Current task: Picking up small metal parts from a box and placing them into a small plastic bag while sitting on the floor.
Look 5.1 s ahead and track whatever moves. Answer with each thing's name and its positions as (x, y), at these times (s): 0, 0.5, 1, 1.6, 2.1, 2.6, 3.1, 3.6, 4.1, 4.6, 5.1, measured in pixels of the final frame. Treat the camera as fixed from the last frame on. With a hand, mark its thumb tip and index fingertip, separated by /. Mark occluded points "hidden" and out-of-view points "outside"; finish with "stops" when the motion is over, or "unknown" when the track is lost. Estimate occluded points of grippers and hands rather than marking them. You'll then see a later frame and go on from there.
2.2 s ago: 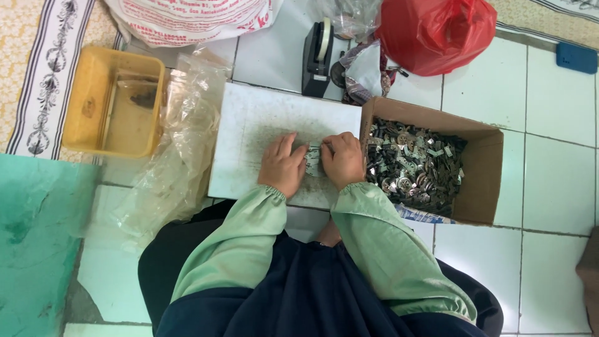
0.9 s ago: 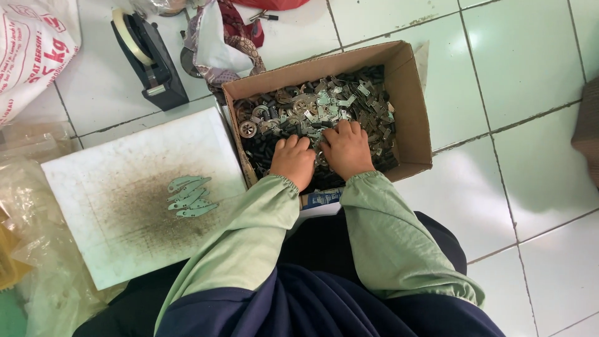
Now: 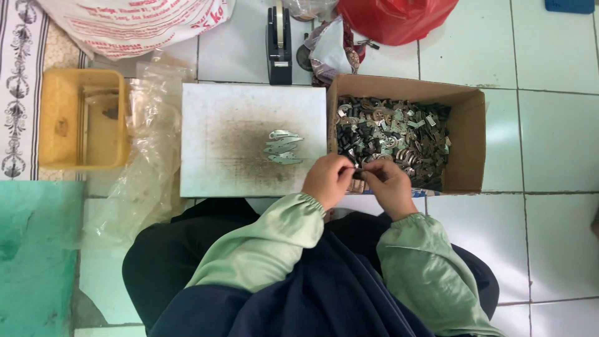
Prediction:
flat tapered metal blade: (358, 171) (274, 166) (279, 167) (282, 164) stops
flat tapered metal blade: hidden hidden hidden hidden hidden hidden (397, 152) (341, 181) (275, 173) stops
left hand: (352, 170)/(350, 168) (267, 173)/(268, 168) (275, 177)/(277, 166) (372, 164)/(374, 160) (376, 178)/(387, 164) (366, 161)/(370, 152) (382, 162)/(385, 151) (329, 184)/(332, 178) (269, 176)/(271, 173) (272, 179)/(273, 173) (349, 177)/(352, 172)
right hand: (366, 176)/(366, 169) (290, 169)/(288, 163) (290, 170)/(287, 164) (430, 164)/(428, 155) (401, 176)/(407, 161) (410, 156)/(411, 144) (406, 153)/(408, 151) (351, 187)/(350, 182) (291, 174)/(289, 171) (290, 174)/(289, 168) (393, 166)/(392, 157)

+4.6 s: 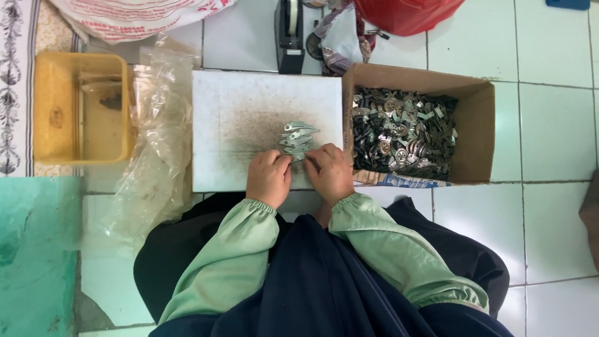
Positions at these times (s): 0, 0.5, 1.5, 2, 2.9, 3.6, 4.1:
flat tapered metal blade: hidden hidden hidden (405, 151) (307, 143) hidden hidden
left hand: (289, 167)/(290, 161) (370, 165)/(374, 160) (391, 152)/(395, 137) (397, 149)/(395, 146) (293, 155)/(296, 140) (342, 160)/(347, 146) (386, 149)/(383, 151)
right hand: (307, 162)/(307, 156) (410, 154)/(409, 145) (421, 152)/(415, 153) (415, 156)/(411, 155) (321, 142)/(319, 141) (352, 151)/(351, 144) (397, 161)/(400, 158)

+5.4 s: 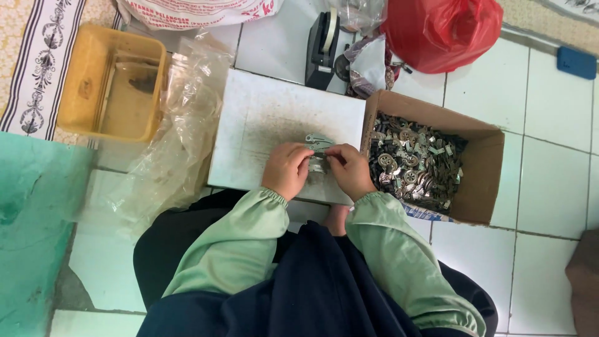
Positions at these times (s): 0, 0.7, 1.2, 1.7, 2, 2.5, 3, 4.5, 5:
small clear plastic bag: hidden hidden hidden (159, 186) (170, 174) (189, 191) (272, 209) (333, 236) (336, 241)
flat tapered metal blade: (318, 154) (311, 141) hidden hidden hidden hidden hidden hidden hidden
left hand: (307, 158)/(313, 154) (310, 159)/(308, 141) (263, 214)/(262, 194) (132, 219)/(116, 207) (153, 209)/(140, 202) (115, 216)/(119, 215) (186, 212)/(187, 211) (322, 228)/(326, 212) (331, 229)/(329, 217)
right hand: (331, 160)/(327, 153) (329, 150)/(324, 144) (275, 182)/(267, 178) (193, 154)/(189, 138) (190, 141)/(197, 135) (249, 168)/(258, 173) (338, 204)/(344, 210) (336, 254)/(338, 254) (349, 226)/(349, 224)

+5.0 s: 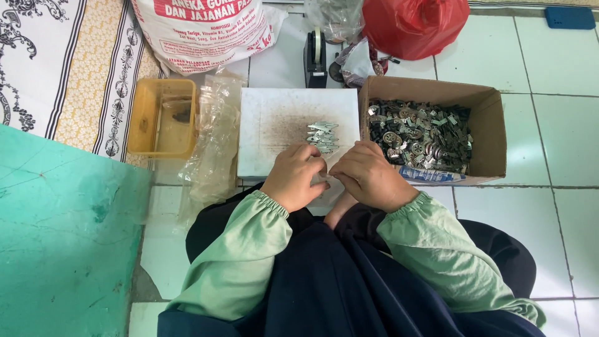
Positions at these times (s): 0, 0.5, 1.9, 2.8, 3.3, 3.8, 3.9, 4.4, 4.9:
small clear plastic bag: (328, 189) (328, 180) (336, 183) (323, 177) (297, 158) (305, 166) (311, 165) (320, 175) (318, 203)
left hand: (325, 183)/(320, 172) (320, 162)/(317, 167) (324, 187)/(326, 177) (308, 184)/(302, 173) (274, 158)/(283, 164) (294, 172)/(294, 166) (302, 173)/(305, 168) (302, 187)/(313, 189) (302, 209)/(318, 190)
right hand: (336, 173)/(335, 170) (339, 179)/(339, 176) (348, 180)/(349, 181) (413, 175)/(412, 176) (394, 166)/(396, 166) (388, 171)/(391, 167) (377, 166)/(379, 164) (329, 207)/(330, 205) (328, 229)/(331, 217)

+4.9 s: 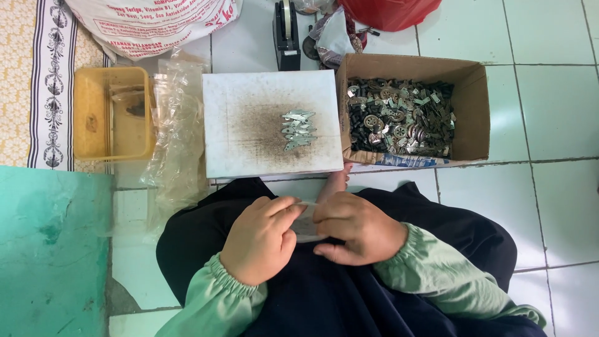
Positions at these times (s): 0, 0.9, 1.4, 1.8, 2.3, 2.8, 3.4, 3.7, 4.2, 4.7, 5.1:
small clear plastic bag: (305, 221) (283, 190) (291, 181) (304, 180) (303, 156) (292, 173) (298, 175) (305, 163) (313, 185) (308, 169) (308, 175)
flat tapered metal blade: (297, 144) (303, 140) (315, 137) (328, 146) hidden hidden hidden hidden hidden hidden hidden
left hand: (287, 228)/(304, 206) (256, 199)/(277, 175) (269, 192)/(286, 165) (279, 187)/(301, 157) (273, 171)/(297, 139) (267, 176)/(290, 148) (261, 182)/(293, 147) (268, 173)/(300, 143) (281, 188)/(311, 160) (284, 173)/(304, 148) (271, 178)/(305, 149)
right hand: (318, 250)/(320, 236) (311, 144)/(309, 141) (331, 135)/(327, 133) (337, 142)/(329, 136) (318, 153)/(323, 145) (338, 126)/(335, 120) (347, 116)/(340, 113) (323, 143)/(325, 149) (314, 140)/(316, 135) (344, 154)/(333, 158) (370, 111)/(359, 107)

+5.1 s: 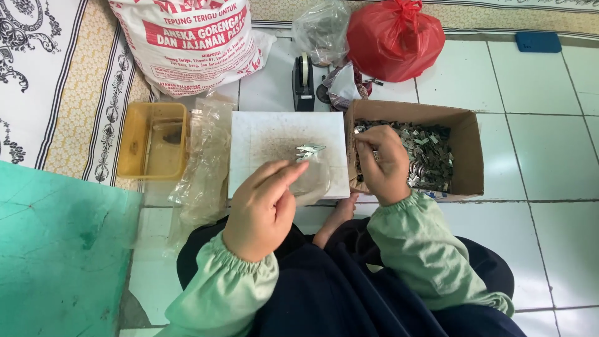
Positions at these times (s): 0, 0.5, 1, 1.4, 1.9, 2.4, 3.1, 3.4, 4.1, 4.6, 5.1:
small clear plastic bag: (311, 182) (306, 179) (300, 189) (300, 187) (305, 177) (295, 175) (297, 189) (301, 193) (299, 190) (303, 193) (314, 203)
flat tapered metal blade: hidden hidden (317, 164) (305, 179) hidden hidden hidden hidden hidden hidden hidden
flat tapered metal blade: hidden hidden hidden hidden hidden hidden hidden hidden hidden (310, 158) (315, 191)
left hand: (281, 184)/(309, 160) (281, 182)/(304, 160) (278, 191)/(297, 170) (283, 186)/(299, 167) (282, 176)/(305, 156) (267, 180)/(291, 158) (277, 187)/(297, 168) (275, 197)/(304, 174) (271, 198)/(300, 177) (278, 196)/(300, 178) (295, 199)/(317, 183)
right hand: (363, 140)/(354, 137) (322, 164)/(325, 163) (323, 170)/(325, 169) (327, 169)/(314, 175) (334, 155)/(331, 151) (320, 168)/(321, 166) (316, 178)/(303, 180) (342, 150)/(336, 147) (316, 165)/(315, 160) (319, 161)/(316, 156) (321, 190)/(316, 190)

